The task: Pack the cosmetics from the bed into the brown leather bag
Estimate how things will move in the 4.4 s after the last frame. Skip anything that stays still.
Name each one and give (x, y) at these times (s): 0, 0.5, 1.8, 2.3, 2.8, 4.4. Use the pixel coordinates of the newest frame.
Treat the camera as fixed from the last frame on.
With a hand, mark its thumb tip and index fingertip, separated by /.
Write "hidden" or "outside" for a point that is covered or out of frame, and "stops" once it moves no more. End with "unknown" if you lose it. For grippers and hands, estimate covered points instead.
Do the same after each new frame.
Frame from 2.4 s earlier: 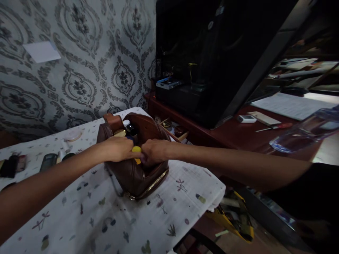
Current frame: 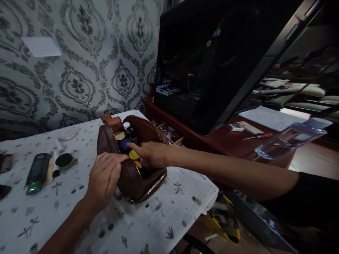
right hand: (143, 163)/(128, 146) (139, 163)/(131, 142) (130, 143)/(136, 131) (129, 137)/(132, 136) (137, 156)/(139, 150) (171, 173)/(156, 176)

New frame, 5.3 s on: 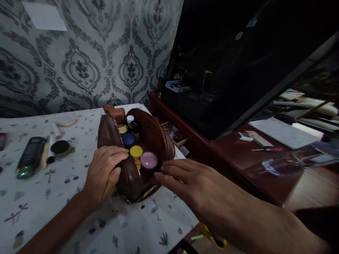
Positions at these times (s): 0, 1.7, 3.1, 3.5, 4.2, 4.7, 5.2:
left hand: (118, 167)/(129, 156) (92, 200)/(98, 191) (88, 193)/(92, 191) (24, 166)/(13, 161) (27, 168)/(22, 160) (9, 164)/(11, 158) outside

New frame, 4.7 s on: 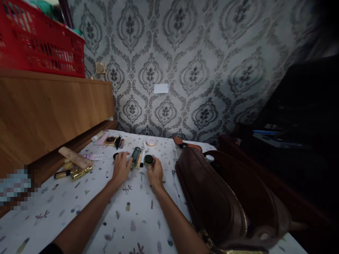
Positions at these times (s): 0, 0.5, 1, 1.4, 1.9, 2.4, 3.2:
left hand: (130, 158)/(130, 155) (124, 151)/(123, 148) (133, 156)/(133, 149) (141, 167)/(143, 159) (132, 153)/(133, 148) unknown

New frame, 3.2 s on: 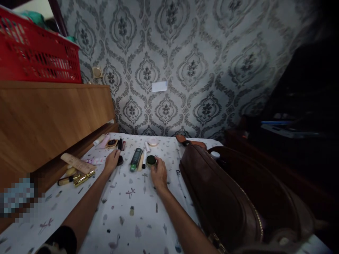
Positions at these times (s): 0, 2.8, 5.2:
square gold and black compact: (112, 143) (112, 152) hidden
left hand: (118, 150)/(120, 151) (116, 149)/(114, 147) (156, 142)/(154, 139)

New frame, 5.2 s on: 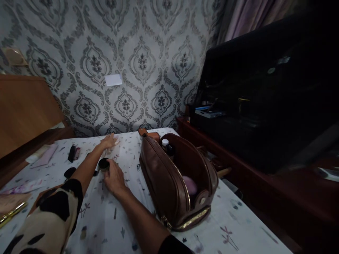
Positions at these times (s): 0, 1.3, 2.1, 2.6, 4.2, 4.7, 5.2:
round pink compact: (114, 142) (118, 163) (122, 184) (118, 192) (103, 213) (113, 195) (112, 193)
left hand: (117, 141)/(115, 137) (124, 147)/(119, 153) (118, 167)/(123, 168) (105, 172)/(119, 170) (99, 180)/(113, 177) (105, 183)/(118, 177) (123, 197)/(118, 176)
right hand: (107, 173)/(105, 160) (130, 158)/(128, 154) (134, 173)/(134, 167) (134, 172)/(128, 170) (104, 223)/(108, 185) (111, 192)/(123, 173) unknown

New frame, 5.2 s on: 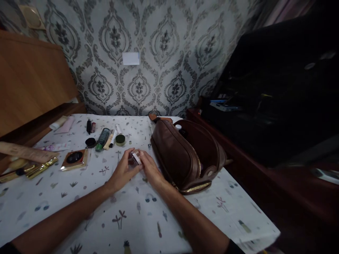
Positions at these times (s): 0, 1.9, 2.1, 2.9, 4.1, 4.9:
brown leather bag: (188, 155) (188, 155) (188, 155) (183, 162) stops
round pink compact: (136, 158) (164, 138) (184, 137) (198, 138) hidden hidden
left hand: (142, 165)/(136, 149) (152, 121)/(159, 119) (176, 132)/(172, 123) (182, 155)/(189, 153) stops

